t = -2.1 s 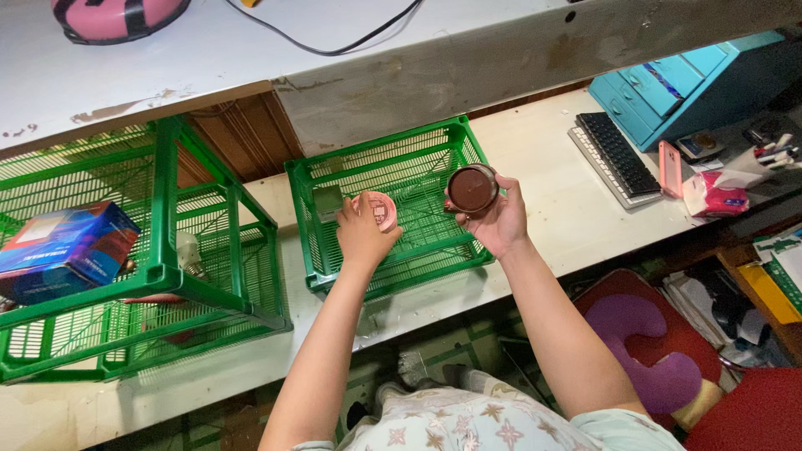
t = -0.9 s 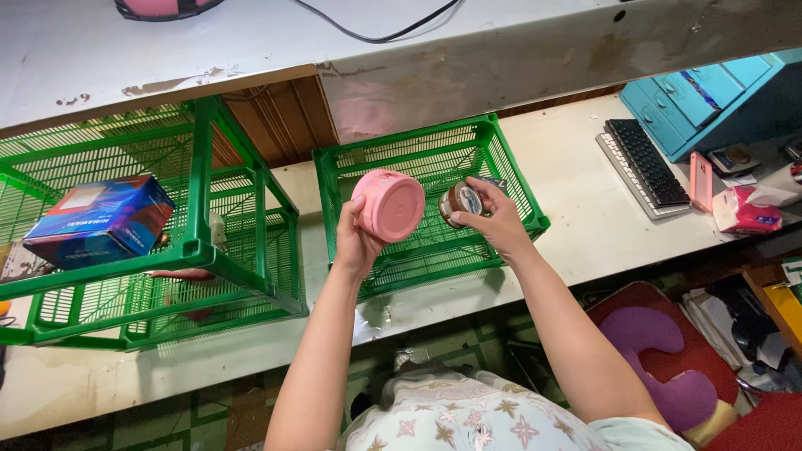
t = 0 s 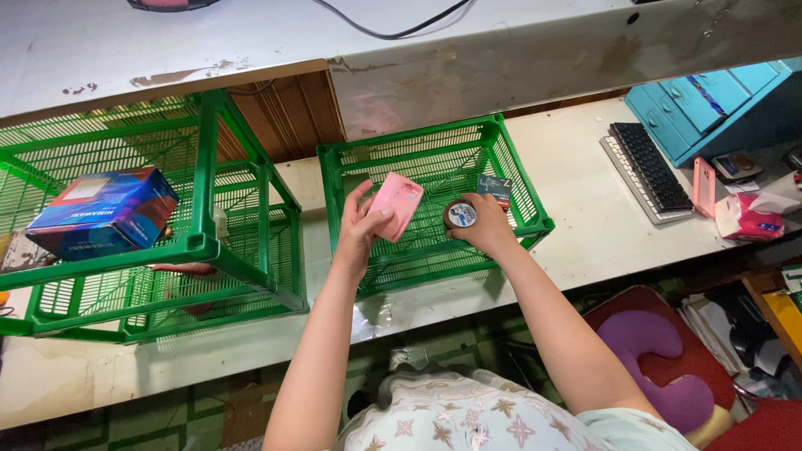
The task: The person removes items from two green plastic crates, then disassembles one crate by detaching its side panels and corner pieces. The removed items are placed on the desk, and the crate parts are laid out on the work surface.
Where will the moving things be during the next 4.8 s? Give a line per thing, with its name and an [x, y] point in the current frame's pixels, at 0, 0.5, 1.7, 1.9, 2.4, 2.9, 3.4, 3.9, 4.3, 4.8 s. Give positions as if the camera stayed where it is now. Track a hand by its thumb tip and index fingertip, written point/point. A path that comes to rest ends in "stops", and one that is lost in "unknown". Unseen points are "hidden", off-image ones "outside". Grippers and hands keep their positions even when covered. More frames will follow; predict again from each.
pink lotion jar: [395, 207] [398, 209] outside outside outside stops
small brown jar: [460, 217] [461, 221] [461, 221] [461, 221] [461, 221] [461, 221] [454, 221] [455, 193] [453, 146] [461, 24]
left hand: [381, 214]/[369, 184] [418, 234]/[370, 176] [425, 226]/[363, 155] [415, 222]/[359, 159] [411, 215]/[368, 163] [409, 226]/[379, 185] [425, 245]/[392, 203] [440, 237]/[418, 182] [452, 195]/[437, 120] [471, 76]/[441, 13]
right hand: [448, 237]/[464, 195] [452, 222]/[470, 166] [528, 2]/outside [532, 3]/outside [531, 20]/outside [445, 203]/[453, 167] [445, 242]/[463, 204] [439, 214]/[465, 171] [441, 173]/[482, 103] [453, 64]/[489, 3]

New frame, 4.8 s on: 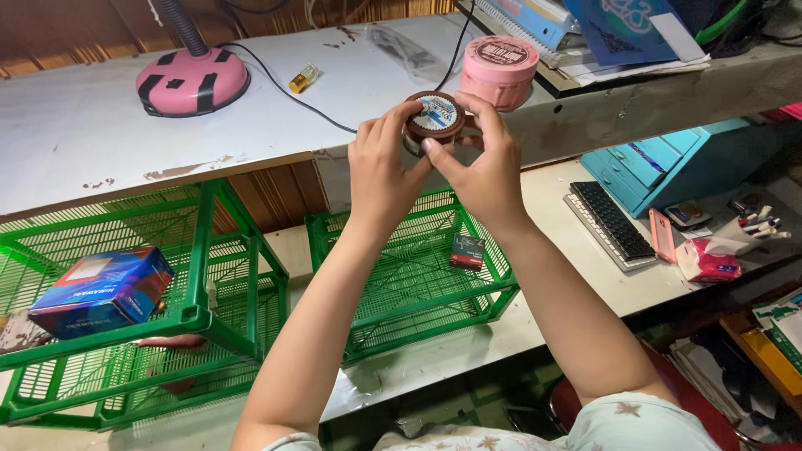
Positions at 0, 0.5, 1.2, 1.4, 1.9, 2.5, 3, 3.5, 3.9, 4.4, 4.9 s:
small brown jar: [434, 119] [424, 90] [421, 79] stops
red and teal cable clip box: [467, 252] [467, 252] [467, 252] [467, 252] [467, 248] [451, 245] [421, 229] [372, 125] [379, 86] [377, 76] [381, 90]
small green and white box: [350, 253] [350, 253] [350, 253] [350, 253] [350, 253] [350, 253] [350, 253] [350, 253] [350, 253] [350, 253] [342, 229]
left hand: [444, 151]/[416, 106] [432, 110]/[408, 74] [443, 125]/[423, 72] [441, 197]/[432, 164] [428, 289]/[411, 256] [439, 296]/[423, 260] [423, 264]/[399, 239] [350, 169]/[326, 130] [361, 101]/[343, 69] [367, 93]/[337, 52] [362, 250]/[358, 230]
right hand: [429, 142]/[453, 97] [431, 115]/[441, 78] [481, 185]/[483, 167] [476, 224]/[480, 202] [463, 271]/[465, 230] [446, 252]/[453, 220] [432, 236]/[431, 200] [386, 184]/[404, 117] [385, 144]/[416, 71] [386, 152]/[402, 83] [400, 279]/[393, 257]

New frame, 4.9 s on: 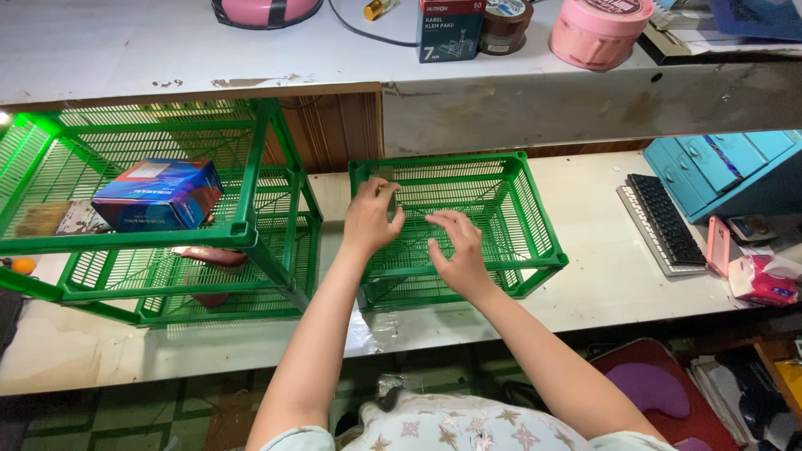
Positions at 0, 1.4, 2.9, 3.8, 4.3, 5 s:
small green and white box: [382, 183] [401, 193] [384, 32] stops
blue and red carton: [158, 195] [158, 195] [158, 195] [158, 195] [146, 199] [8, 81]
left hand: [398, 208]/[397, 187] [412, 210]/[390, 157] [357, 181]/[321, 138] [200, 228]/[86, 182] [177, 214]/[87, 165] [58, 89]/outside
right hand: [430, 242]/[429, 218] [429, 239]/[434, 209] [410, 234]/[412, 203] [205, 263]/[195, 234] [215, 248]/[203, 222] [205, 231]/[191, 206]

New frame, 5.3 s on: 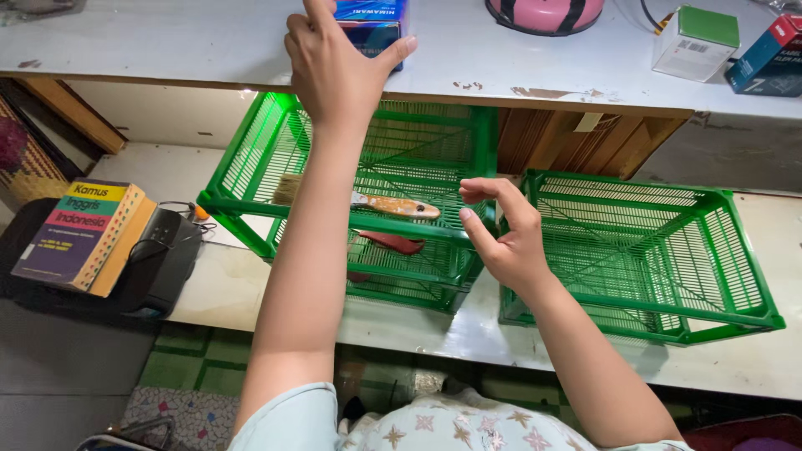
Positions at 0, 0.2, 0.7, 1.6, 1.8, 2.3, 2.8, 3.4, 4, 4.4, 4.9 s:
blue and red carton: [371, 25] [379, 14] [336, 21] stops
worn paintbrush: [361, 200] [361, 200] [345, 189] [320, 182] [288, 164] [197, 33] [203, 15] [206, 41] stops
red utility knife: [390, 242] [390, 242] [390, 242] [390, 242] [390, 242] [390, 242] [390, 242] [390, 242] [390, 242] [403, 250] [368, 244]
left hand: [408, 44]/[326, 6] [413, 28]/outside [356, 49]/[300, 9] [244, 168]/[226, 151] [217, 176]/[191, 151] [215, 198]/[181, 168] [204, 206]/[176, 182] [212, 228]/[207, 223] [371, 262]/[375, 245] [397, 257]/[408, 238] [380, 259]/[394, 238]
right hand: [463, 213]/[465, 184] [429, 206]/[432, 183] [392, 199]/[399, 184] [382, 192]/[390, 181] [368, 178]/[378, 162] [302, 68]/[288, 42] [296, 51]/[273, 19] [282, 85]/[252, 56] [405, 219]/[397, 206] [450, 240]/[444, 228] [470, 244]/[463, 238]

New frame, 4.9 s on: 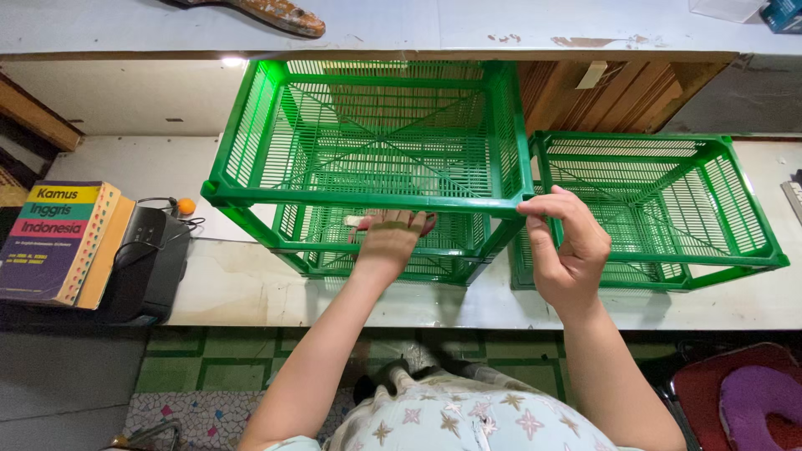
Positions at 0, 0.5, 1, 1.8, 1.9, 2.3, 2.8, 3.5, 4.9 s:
red utility knife: [391, 223] [425, 246] [392, 215] [411, 15] [407, 14] [409, 13] [415, 1] stops
white light bulb: hidden hidden hidden hidden hidden hidden [425, 185] [423, 194] outside
left hand: [406, 237]/[418, 214] [409, 278]/[423, 224] [366, 224]/[348, 165] [371, 259]/[369, 229] [374, 265]/[377, 240] [392, 270]/[397, 252] [451, 223]/[434, 204] [435, 213]/[437, 197] [431, 245]/[431, 216]
right hand: [532, 214]/[525, 208] [464, 267]/[459, 231] [429, 250]/[435, 213] [466, 32]/[472, 22] [463, 28]/[467, 19] [480, 23]/outside [517, 219]/[508, 193] [504, 227]/[497, 204] outside

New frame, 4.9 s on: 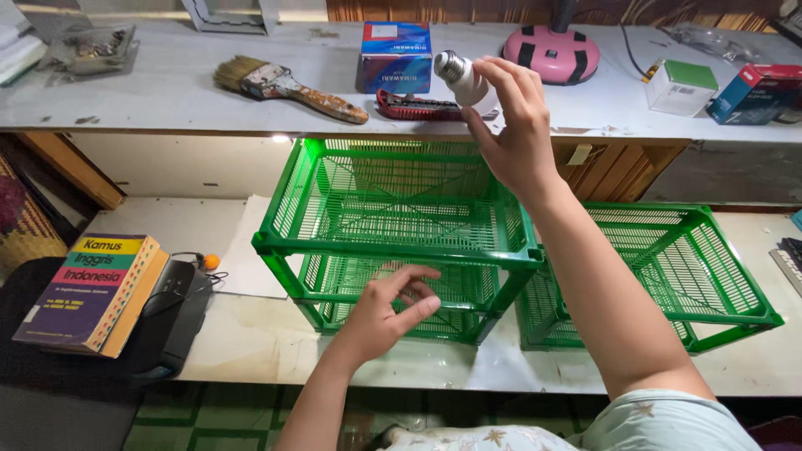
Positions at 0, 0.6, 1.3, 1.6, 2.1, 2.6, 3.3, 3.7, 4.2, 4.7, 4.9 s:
white light bulb: [465, 79] [455, 80] [445, 92] hidden hidden hidden hidden hidden hidden hidden hidden
pink tape dispenser: [386, 278] [386, 278] [386, 278] [386, 278] [366, 290] [367, 285] [363, 302] [300, 329] [164, 367] [139, 332] [156, 322]
left hand: [436, 303]/[436, 278] [428, 314]/[425, 290] [388, 313]/[381, 306] [381, 335]/[367, 323] [389, 317]/[365, 297] [384, 297]/[369, 285] [382, 331]/[372, 332] [358, 374]/[343, 354] [284, 398]/[261, 382] [249, 360]/[219, 353] [253, 351]/[222, 344]
right hand: [470, 110]/[479, 63] [478, 92]/[463, 62] [455, 244]/[439, 228] [436, 314]/[422, 303] [423, 354]/[412, 327] [436, 357]/[427, 332] [418, 353]/[410, 330] [384, 360]/[372, 338] [335, 376]/[320, 355] [323, 374]/[310, 354] [324, 370]/[312, 350]

